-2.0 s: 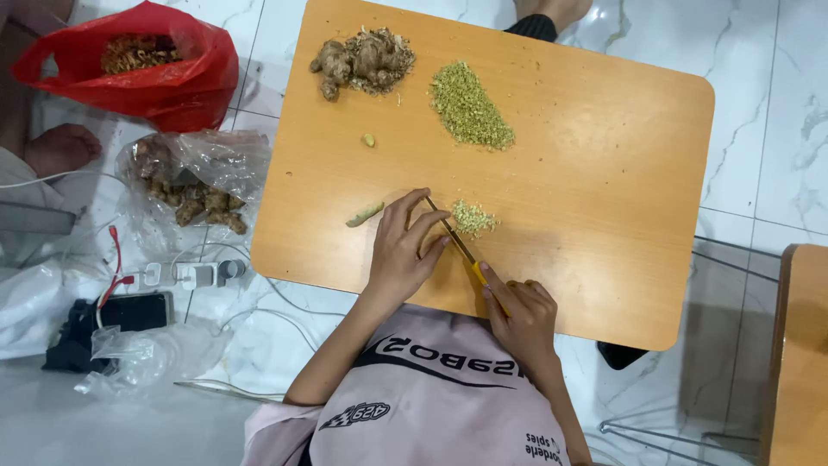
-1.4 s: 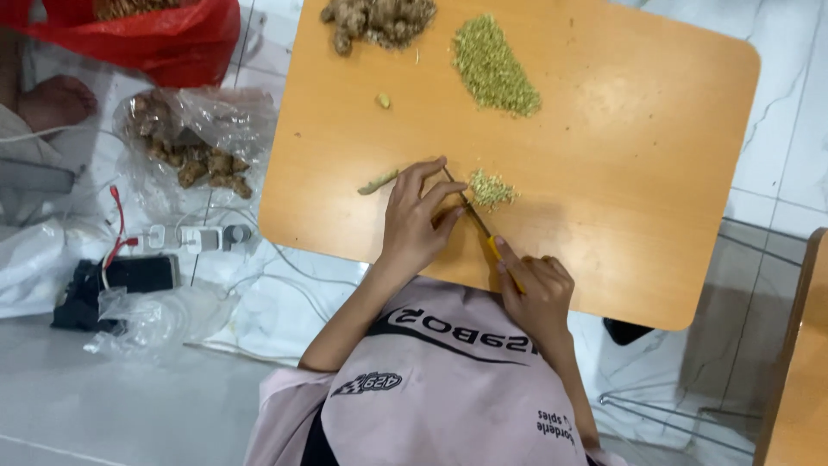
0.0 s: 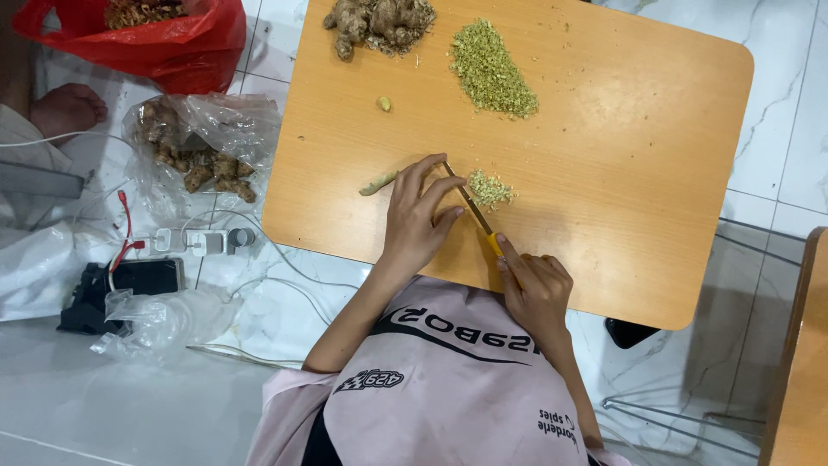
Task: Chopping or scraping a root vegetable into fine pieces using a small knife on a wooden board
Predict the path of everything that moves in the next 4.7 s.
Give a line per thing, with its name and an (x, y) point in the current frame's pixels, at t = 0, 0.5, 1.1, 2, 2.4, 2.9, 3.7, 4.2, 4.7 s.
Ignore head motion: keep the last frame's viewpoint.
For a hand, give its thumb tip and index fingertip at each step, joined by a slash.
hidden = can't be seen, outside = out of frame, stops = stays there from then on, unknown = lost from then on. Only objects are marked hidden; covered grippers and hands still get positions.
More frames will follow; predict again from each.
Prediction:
left hand: (462, 207)/(464, 184) (463, 209)/(461, 185) (463, 210)/(462, 187) (458, 207)/(457, 187) (456, 209)/(461, 186) (458, 207)/(458, 183) (458, 208)/(455, 183) (458, 207)/(448, 159) (459, 206)/(453, 180)

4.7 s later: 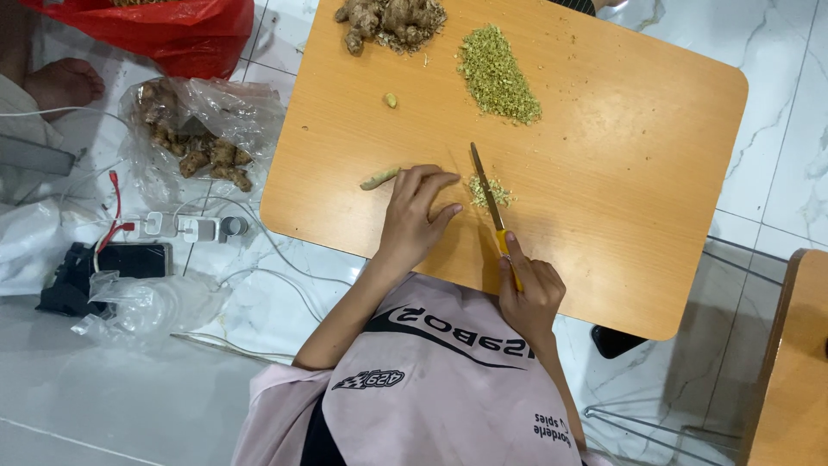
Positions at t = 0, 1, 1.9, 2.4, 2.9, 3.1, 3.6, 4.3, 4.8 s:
small knife with yellow handle: (497, 217) (490, 220) (476, 228) (475, 227) (475, 228) (476, 227) (481, 223) (493, 219) (479, 225)
right hand: (509, 257)/(510, 234) (504, 258)/(505, 234) (495, 260)/(491, 240) (494, 260)/(490, 240) (495, 259)/(490, 240) (497, 259)/(489, 240) (500, 257)/(494, 238) (506, 256)/(506, 234) (496, 260)/(494, 240)

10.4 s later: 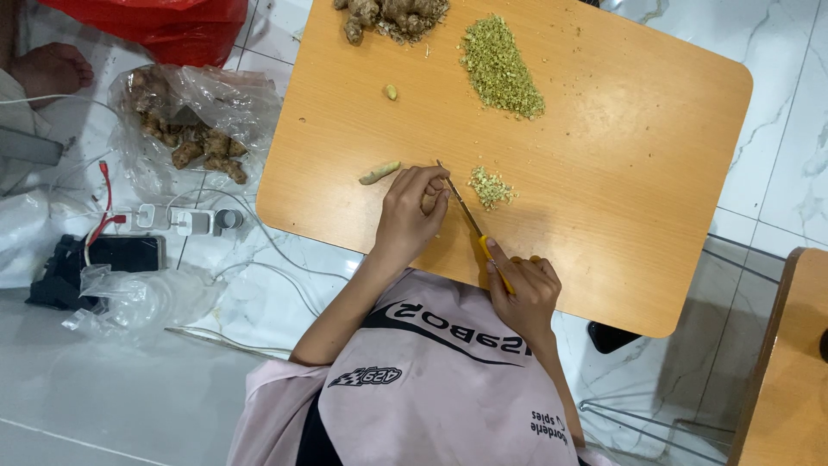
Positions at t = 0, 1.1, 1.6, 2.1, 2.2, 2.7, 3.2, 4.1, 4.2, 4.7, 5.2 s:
small knife with yellow handle: (476, 227) (487, 221) (477, 227) (476, 228) (476, 228) (476, 228) (513, 215) (490, 221) stops
left hand: (444, 194)/(446, 177) (447, 195)/(449, 173) (445, 196)/(442, 160) (445, 194)/(448, 174) (446, 195)/(448, 176) (446, 193)/(447, 179) (452, 197)/(461, 172) (449, 198)/(469, 160) stops
right hand: (495, 259)/(490, 241) (502, 258)/(499, 239) (497, 261)/(492, 242) (493, 261)/(490, 242) (493, 261)/(489, 241) (494, 260)/(489, 242) (518, 256)/(526, 235) (505, 259)/(503, 237) stops

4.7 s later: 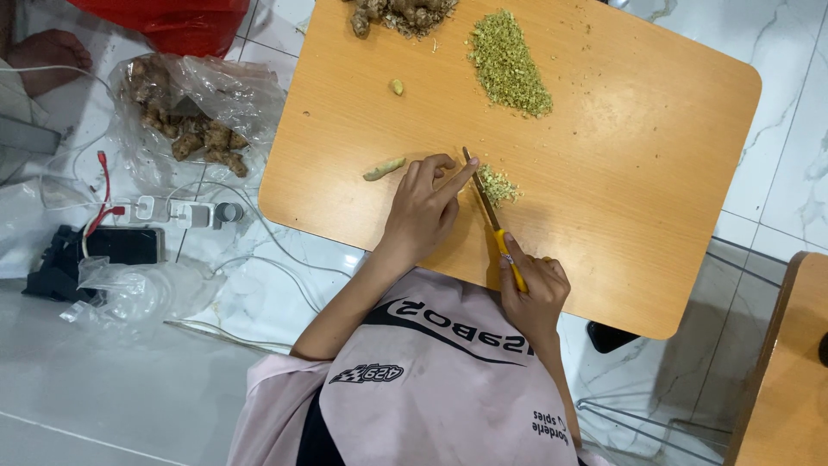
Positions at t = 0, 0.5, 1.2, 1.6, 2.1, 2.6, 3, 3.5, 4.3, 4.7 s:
left hand: (450, 196)/(478, 162) (447, 195)/(475, 162) (457, 191)/(472, 163) (455, 190)/(476, 161) (453, 192)/(475, 161) (452, 190)/(476, 160) (450, 190)/(474, 161) (454, 190)/(473, 165) (457, 196)/(470, 185) (461, 198)/(473, 181)

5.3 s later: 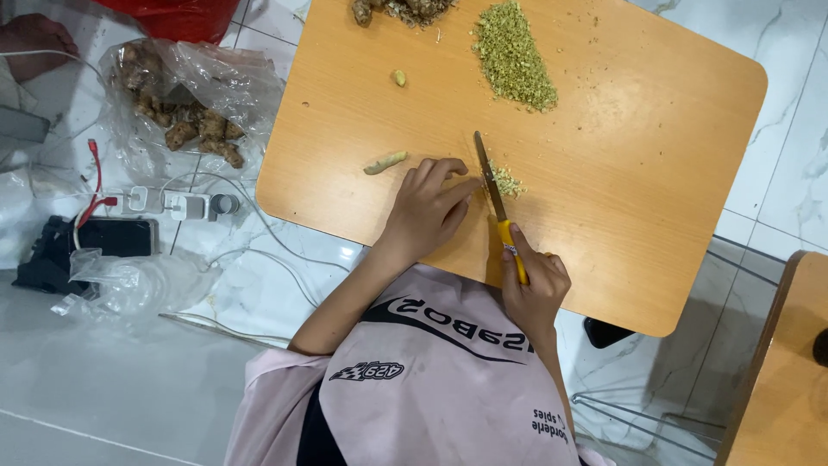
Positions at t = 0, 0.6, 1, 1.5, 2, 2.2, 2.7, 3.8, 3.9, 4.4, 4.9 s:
small knife with yellow handle: (499, 208) (521, 207) (511, 209) (515, 210) (509, 213) (499, 216) (493, 220) stops
left hand: (468, 195)/(477, 186) (473, 199)/(480, 187) (472, 197)/(474, 195) (474, 192)/(485, 183) (466, 190)/(477, 179) (463, 183)/(470, 183) (455, 184)/(471, 180) (461, 187)/(471, 179) stops
right hand: (509, 248)/(513, 226) (523, 249)/(533, 226) (518, 250)/(525, 227) (520, 251)/(527, 228) (517, 253)/(524, 231) (512, 256)/(515, 233) (507, 256)/(507, 237) stops

